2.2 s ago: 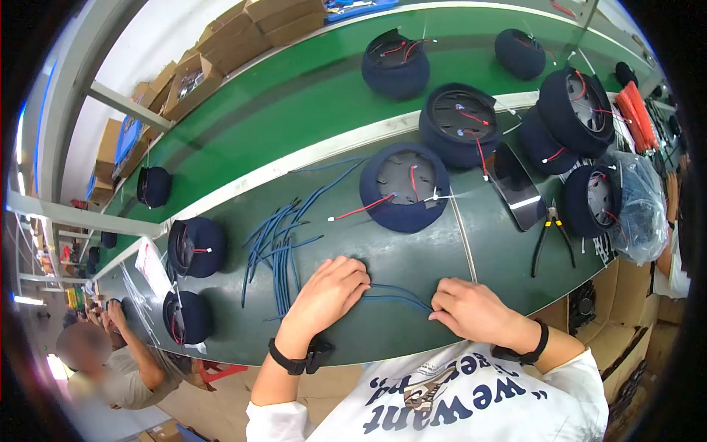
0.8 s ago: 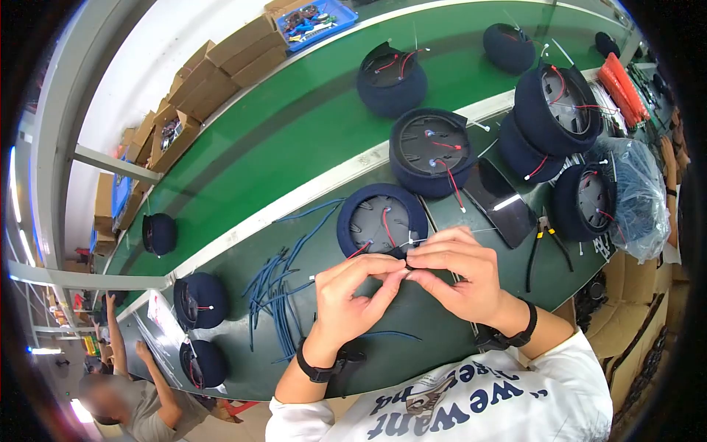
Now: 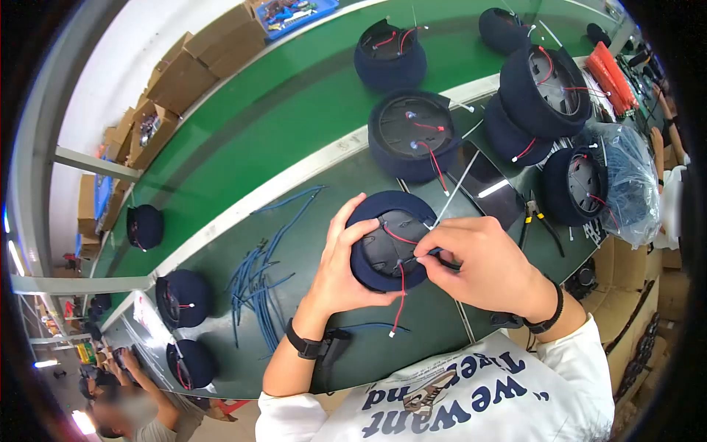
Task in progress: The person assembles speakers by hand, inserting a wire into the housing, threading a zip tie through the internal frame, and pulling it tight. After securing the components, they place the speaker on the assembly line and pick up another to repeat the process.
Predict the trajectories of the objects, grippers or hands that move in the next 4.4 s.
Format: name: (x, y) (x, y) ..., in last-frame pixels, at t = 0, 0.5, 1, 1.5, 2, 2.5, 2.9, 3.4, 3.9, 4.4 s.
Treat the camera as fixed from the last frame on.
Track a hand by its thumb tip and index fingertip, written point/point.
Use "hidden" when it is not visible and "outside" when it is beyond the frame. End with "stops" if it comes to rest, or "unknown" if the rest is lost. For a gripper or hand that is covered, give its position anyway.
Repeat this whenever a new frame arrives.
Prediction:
navy fabric-covered speaker housing: (393, 241) (403, 244) (406, 242) (408, 243) (411, 244) (411, 245) (414, 245) (408, 242) (306, 190) (309, 100)
navy fabric-covered speaker housing: (390, 57) (390, 57) (390, 57) (390, 57) (390, 57) (390, 57) (390, 57) (390, 57) (390, 57) (475, 33)
blue braided wire: (442, 257) (425, 273) (428, 260) (430, 272) (429, 272) (429, 271) (428, 266) (398, 267) (319, 188) (312, 151)
left hand: (399, 294)/(379, 221) (392, 290)/(393, 239) (391, 292)/(391, 235) (390, 295)/(392, 238) (393, 290)/(391, 236) (394, 291)/(393, 237) (393, 294)/(395, 239) (393, 287)/(386, 233) (337, 239)/(248, 171) (289, 156)/(238, 132)
right hand: (431, 262)/(431, 254) (421, 279)/(418, 270) (420, 267)/(417, 261) (422, 276)/(421, 271) (425, 276)/(422, 268) (426, 274)/(423, 268) (423, 274)/(417, 264) (426, 293)/(407, 273) (452, 103)/(452, 89) (451, 36)/(458, 29)

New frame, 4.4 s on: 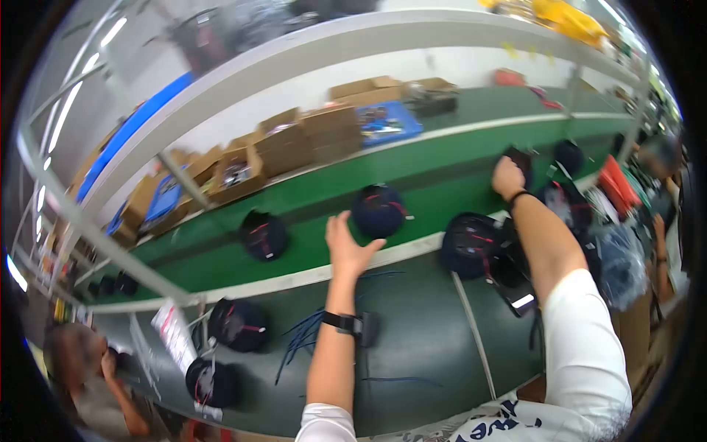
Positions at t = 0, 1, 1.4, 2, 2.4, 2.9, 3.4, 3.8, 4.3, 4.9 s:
navy fabric-covered speaker housing: (515, 169) (427, 305) (421, 302) (416, 300) (416, 300) (417, 300) (416, 301) (415, 301) (417, 309) (424, 308)
blue braided wire: (449, 232) (474, 189) stops
left hand: (379, 242)/(345, 213) (394, 333)/(418, 288) (455, 352)/(458, 334) (429, 329)/(432, 326) (430, 332)/(432, 329) (432, 332)/(434, 329) (439, 330)/(441, 321) (436, 328)/(439, 322) (427, 351)/(390, 284) (429, 351)/(408, 280)
right hand: (498, 172)/(503, 166) (492, 301)/(494, 297) (456, 310)/(451, 308) (458, 314)/(458, 307) (458, 313)/(458, 306) (456, 314)/(457, 307) (449, 325)/(444, 320) (460, 314)/(460, 313) (443, 329)/(432, 275) (439, 341)/(432, 269)

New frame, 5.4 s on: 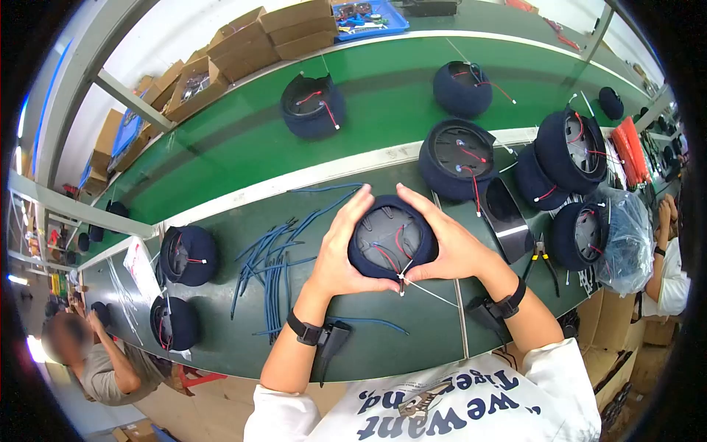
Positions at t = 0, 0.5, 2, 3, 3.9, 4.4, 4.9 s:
blue braided wire: (316, 213) (316, 213) (316, 213) (316, 213) (320, 199) (444, 216) (420, 245)
left hand: (399, 282)/(379, 200) (395, 290)/(390, 247) (384, 292)/(367, 196) (391, 289)/(382, 211) (319, 209)/(317, 203) (418, 245)/(422, 238) (420, 242)/(416, 232)
right hand: (406, 280)/(398, 211) (415, 306)/(410, 267) (404, 295)/(421, 202) (428, 275)/(441, 276) (474, 241)/(462, 247) (499, 195)/(467, 183) (440, 241)/(447, 230)

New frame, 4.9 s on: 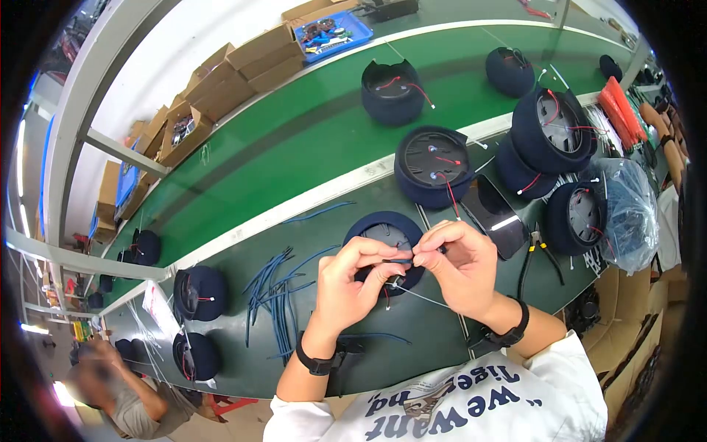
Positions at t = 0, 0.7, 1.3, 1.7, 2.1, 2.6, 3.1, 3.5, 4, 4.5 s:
navy fabric-covered speaker housing: (384, 250) (384, 250) (384, 250) (403, 266) (408, 260) (402, 258) (393, 252) (390, 252) (374, 245) (307, 149)
navy fabric-covered speaker housing: (392, 93) (392, 93) (392, 93) (392, 93) (392, 93) (392, 93) (392, 93) (392, 93) (392, 93) (482, 65)
blue braided wire: (402, 261) (396, 264) (402, 264) (421, 288) (409, 295) (402, 303) (401, 291) (398, 287) (382, 279) (362, 209)
left hand: (397, 260)/(390, 251) (395, 266)/(390, 262) (373, 305)/(369, 217) (401, 314)/(394, 244) (413, 293)/(404, 275) (404, 283)/(410, 282) (399, 278)/(406, 275) (397, 276)/(403, 274) (388, 271)/(381, 267) (326, 163)/(274, 139)
right hand: (414, 257)/(419, 246) (406, 264)/(395, 253) (411, 258)/(400, 252) (423, 290)/(416, 279) (424, 298)/(427, 289) (424, 297)/(422, 291) (421, 294)/(419, 283) (425, 299)/(418, 283) (411, 306)/(403, 286) (458, 87)/(470, 71)

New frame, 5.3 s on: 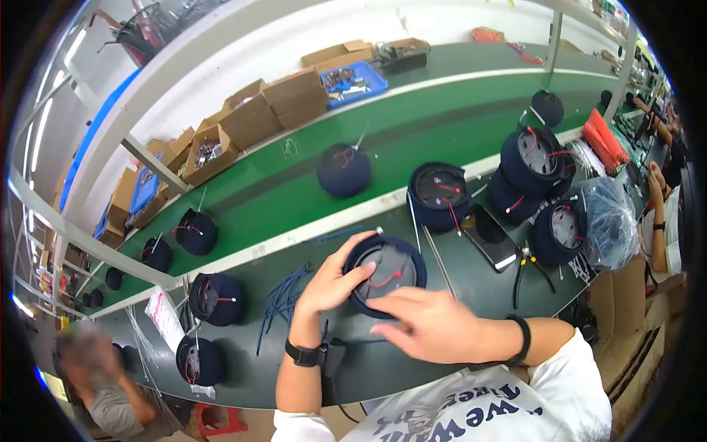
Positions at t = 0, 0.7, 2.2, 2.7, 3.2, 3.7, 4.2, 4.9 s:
navy fabric-covered speaker housing: (384, 276) (383, 256) (374, 260) (375, 268) (376, 262) (381, 267) stops
left hand: (374, 266)/(376, 235) (400, 310)/(410, 289) (382, 289)/(380, 283) (356, 249)/(351, 243) (356, 240)/(355, 240) (392, 297)/(367, 289) (394, 307)/(360, 291) (396, 314)/(358, 244)
right hand: (380, 327)/(376, 302) (415, 278)/(409, 267) (438, 276)/(436, 270) (377, 242)/(381, 235) (387, 246)/(381, 236) (397, 262)/(389, 238) (424, 295)/(414, 275) (406, 310)/(403, 233)

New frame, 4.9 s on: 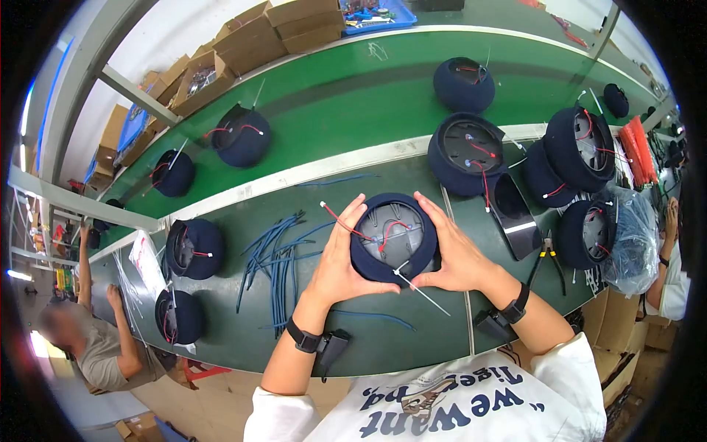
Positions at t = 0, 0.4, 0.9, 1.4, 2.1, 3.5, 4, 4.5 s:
blue braided wire: hidden hidden hidden hidden hidden (419, 264) (401, 263) (451, 248)
left hand: (397, 291)/(364, 202) (399, 286)/(381, 211) (399, 295)/(396, 280) (401, 277)/(403, 271) (397, 279)/(372, 206) (393, 266)/(393, 254) (395, 273)/(395, 263) (378, 283)/(350, 217)
right hand: (411, 290)/(423, 196) (408, 283)/(404, 211) (419, 303)/(429, 287) (439, 288)/(447, 282) (407, 223)/(417, 214) (436, 250)/(429, 226) (413, 272)/(410, 260) (436, 250)/(431, 239)

